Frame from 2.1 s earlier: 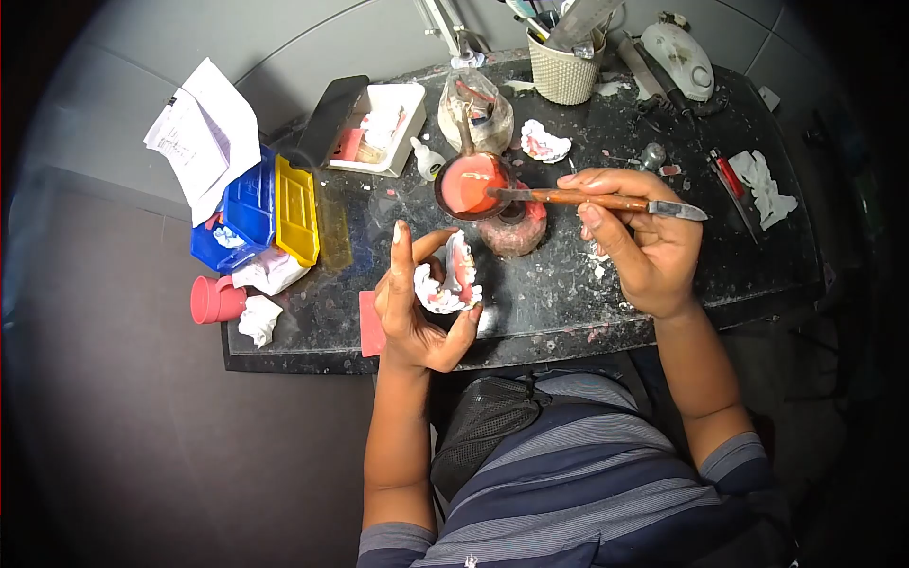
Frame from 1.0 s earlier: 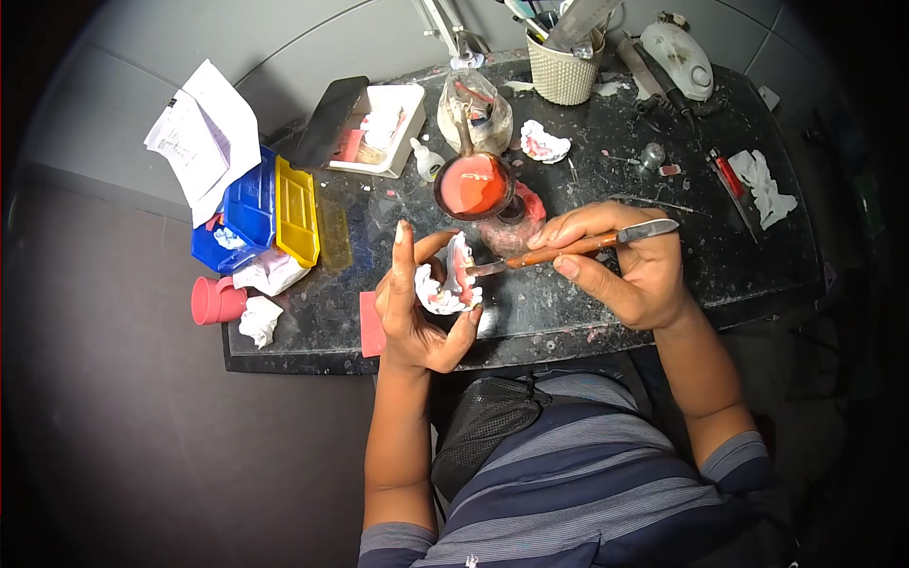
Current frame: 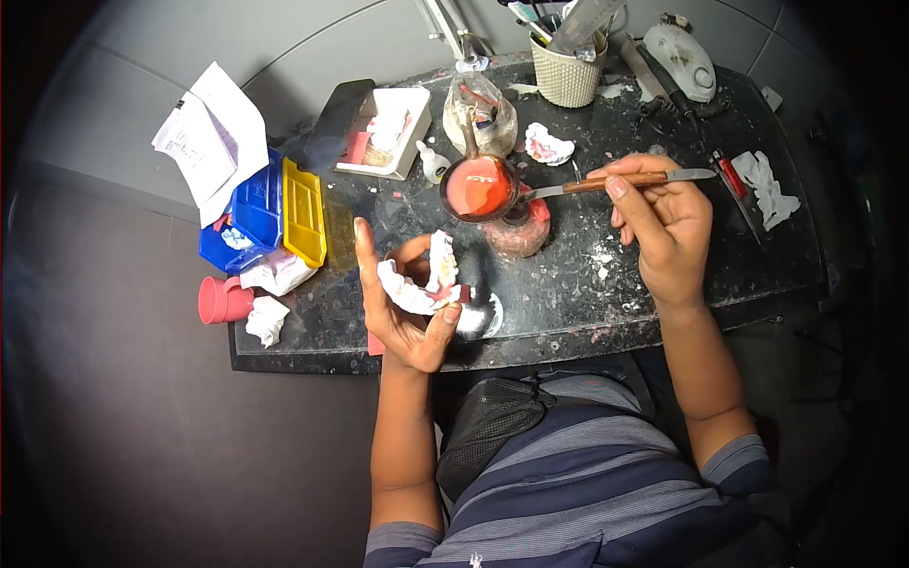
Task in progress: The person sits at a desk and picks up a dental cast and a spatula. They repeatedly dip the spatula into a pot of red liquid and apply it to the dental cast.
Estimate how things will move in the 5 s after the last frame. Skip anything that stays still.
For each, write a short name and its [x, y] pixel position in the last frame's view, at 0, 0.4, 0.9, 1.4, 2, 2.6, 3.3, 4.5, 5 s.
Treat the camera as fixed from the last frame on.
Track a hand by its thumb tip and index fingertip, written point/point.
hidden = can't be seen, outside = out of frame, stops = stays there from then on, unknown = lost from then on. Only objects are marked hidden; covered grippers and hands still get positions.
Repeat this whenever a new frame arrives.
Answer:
white dental cast with pink wax: [426, 285] [422, 282] [416, 283] [395, 290] [453, 319] [450, 303] [450, 306] [432, 287] [448, 294]
wooden-handled wax spatula: [621, 183] [618, 184] [618, 185] [618, 182] [617, 187] [629, 184] [591, 220] [625, 180] [598, 182]
left hand: [461, 299]/[353, 224] [462, 313]/[356, 224] [458, 305]/[347, 229] [418, 323]/[339, 239] [476, 354]/[410, 259] [468, 327]/[416, 251] [470, 329]/[414, 256] [456, 306]/[397, 242] [474, 318]/[415, 269]
right hand: [616, 182]/[613, 168] [613, 184]/[612, 169] [612, 186]/[612, 170] [617, 185]/[616, 166] [620, 185]/[613, 172] [632, 183]/[626, 169] [583, 203]/[600, 222] [636, 175]/[622, 165] [608, 184]/[598, 162]

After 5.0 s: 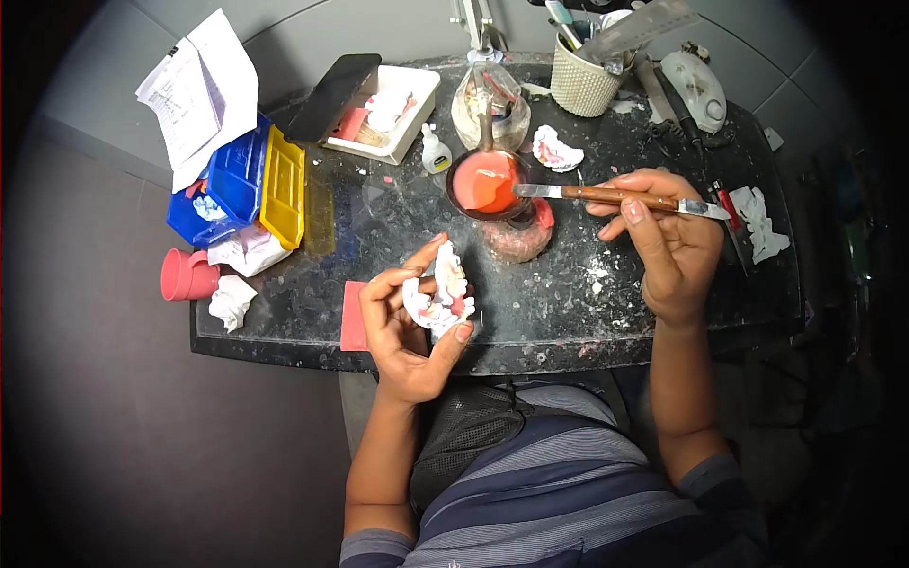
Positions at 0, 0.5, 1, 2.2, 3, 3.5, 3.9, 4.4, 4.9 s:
wooden-handled wax spatula: [622, 197] [583, 279] [566, 296] [592, 267] [565, 274] [561, 277] [562, 275] [565, 285] [573, 267]
right hand: [633, 201]/[625, 177] [589, 288]/[581, 264] [568, 301]/[560, 278] [599, 270]/[588, 248] [571, 279]/[561, 259] [563, 281]/[557, 257] [563, 284]/[556, 261] [564, 288]/[558, 268] [574, 274]/[567, 250]

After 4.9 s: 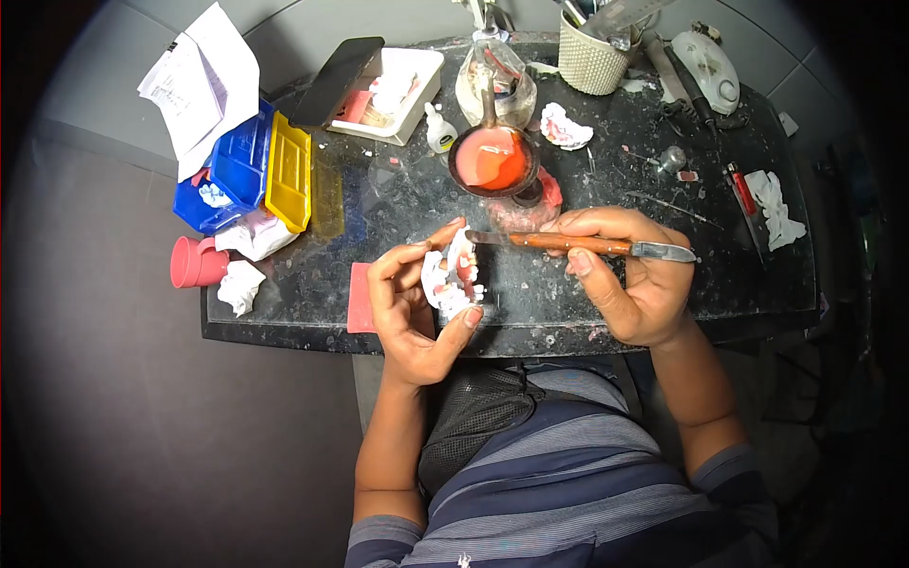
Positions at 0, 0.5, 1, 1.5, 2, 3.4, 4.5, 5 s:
wooden-handled wax spatula: [579, 244] [632, 184] [593, 234] [577, 248] [589, 243] [570, 274] [578, 271] [576, 281]
left hand: [481, 310]/[422, 246] [471, 311]/[422, 248] [453, 317]/[422, 247] [451, 321]/[428, 241] [452, 322]/[429, 240] [460, 321]/[437, 245] [462, 321]/[434, 242] [465, 314]/[427, 247]
right hand: [580, 253]/[572, 227] [642, 195]/[633, 168] [609, 238]/[595, 211] [581, 257]/[569, 234] [596, 250]/[584, 230] [566, 283]/[558, 259] [574, 279]/[566, 256] [572, 288]/[563, 264]

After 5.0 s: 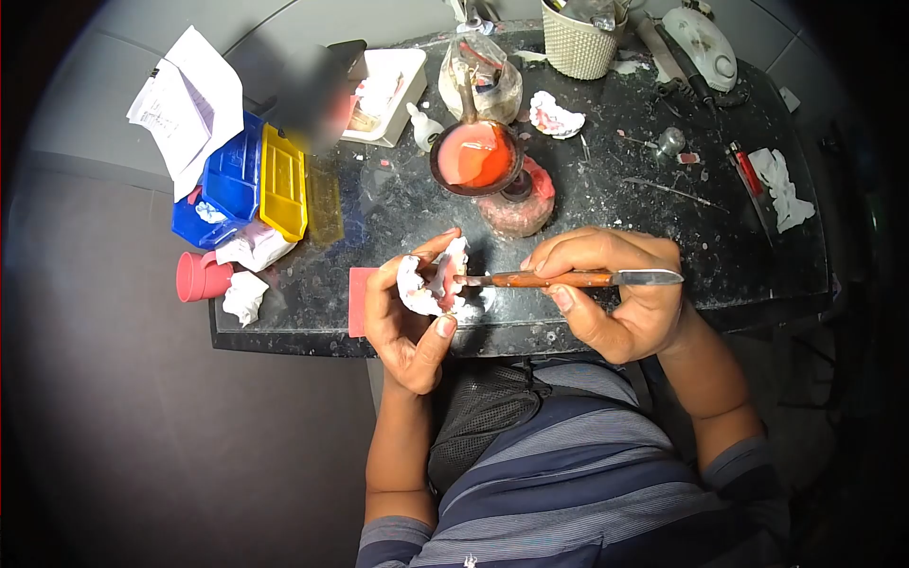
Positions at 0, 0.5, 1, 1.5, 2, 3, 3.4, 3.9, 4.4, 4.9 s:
wooden-handled wax spatula: [565, 278] [632, 187] [576, 268] [589, 254] [622, 183] [564, 272] [564, 269] [570, 260] [574, 257] [634, 199]
left hand: [455, 316]/[413, 251] [451, 315]/[410, 251] [456, 315]/[414, 249] [455, 315]/[413, 249] [463, 314]/[427, 241] [481, 311]/[415, 232] [480, 313]/[414, 232] [481, 313]/[415, 233] [478, 314]/[417, 233] [476, 324]/[417, 236]
right hand: [562, 286]/[550, 262] [635, 192]/[628, 173] [574, 276]/[560, 252] [599, 255]/[584, 234] [628, 196]/[621, 167] [559, 274]/[553, 251] [559, 276]/[551, 245] [569, 269]/[561, 246] [572, 262]/[564, 235] [644, 206]/[634, 181]

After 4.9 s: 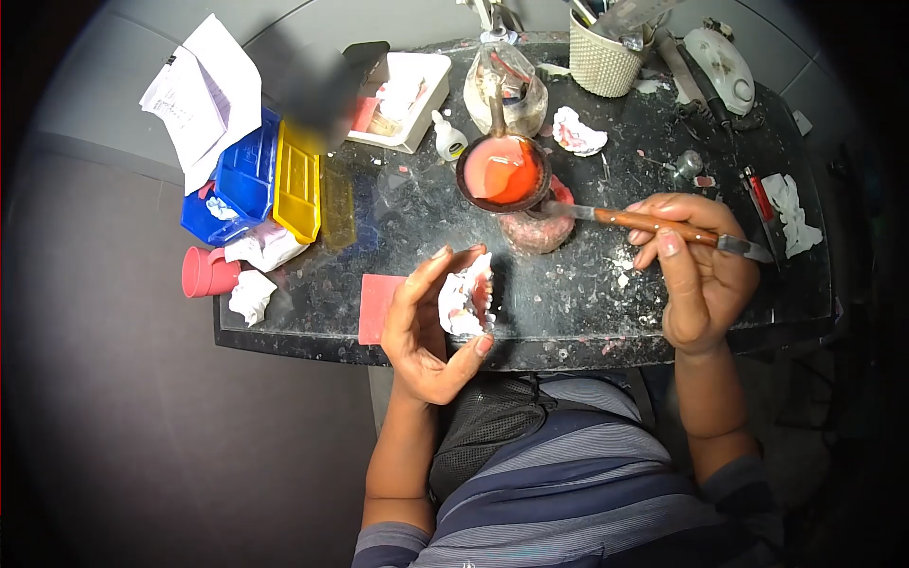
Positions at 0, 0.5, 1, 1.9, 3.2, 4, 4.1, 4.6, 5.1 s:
white dental cast with pink wax: [467, 298] [468, 302] [465, 305] [452, 310] [452, 310] [452, 332] [446, 361] [468, 450] [469, 464]
wooden-handled wax spatula: [659, 226] [656, 218] [640, 213] [589, 284] [582, 285] [648, 218] [648, 217] [654, 221] [669, 218]
left hand: [495, 340]/[439, 248] [490, 340]/[445, 258] [490, 347]/[444, 263] [473, 364]/[434, 259] [464, 348]/[439, 262] [456, 375]/[448, 289] [451, 407]/[450, 314] [459, 483]/[492, 408] [462, 497]/[496, 418]
right hand: [668, 234]/[661, 208] [678, 235]/[676, 201] [651, 228]/[652, 193] [604, 293]/[590, 270] [589, 295]/[578, 269] [668, 225]/[663, 195] [672, 227]/[665, 196] [679, 227]/[670, 201] [684, 222]/[677, 199]

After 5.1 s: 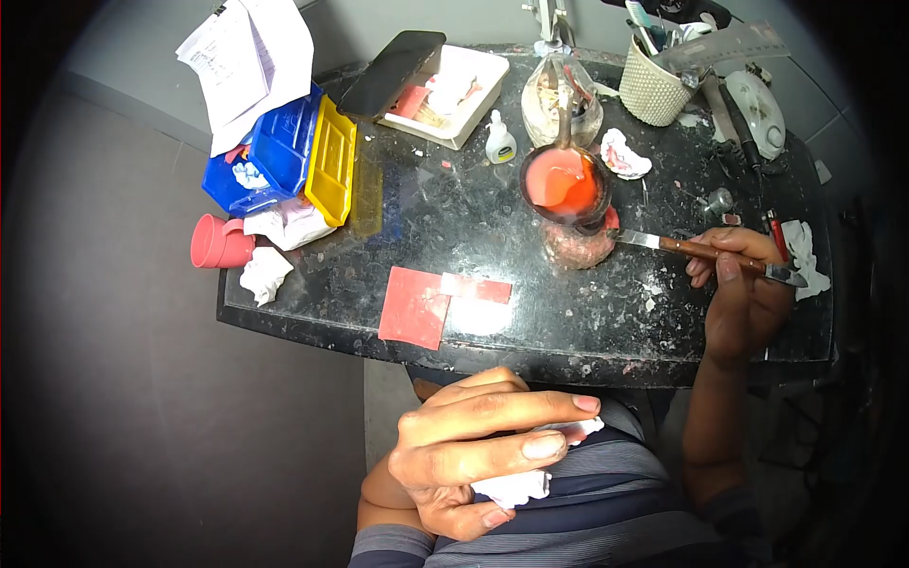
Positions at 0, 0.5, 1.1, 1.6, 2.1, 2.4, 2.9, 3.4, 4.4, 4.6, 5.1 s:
white dental cast with pink wax: [525, 474] [499, 305] [485, 285] [479, 291] [503, 305] [517, 316] stops
wooden-handled wax spatula: [713, 253] [706, 257] [704, 258] [687, 227] [689, 249] [674, 281] [649, 290] [647, 295] [656, 311] stops
left hand: [510, 507]/[563, 429] [470, 331]/[489, 244] [497, 315]/[477, 235] [528, 332]/[481, 243] [533, 344]/[497, 252] [544, 351]/[514, 267] [546, 360]/[529, 265] [545, 363]/[530, 265] [547, 359]/[528, 261] stops
right hand: [725, 258]/[722, 237] [717, 258]/[715, 240] [719, 261]/[713, 239] [695, 232]/[689, 209] [712, 244]/[697, 230] [692, 277]/[676, 263] [657, 295]/[650, 277] [658, 302]/[649, 284] [664, 317]/[655, 299] [660, 315]/[649, 296] [664, 318]/[654, 302]

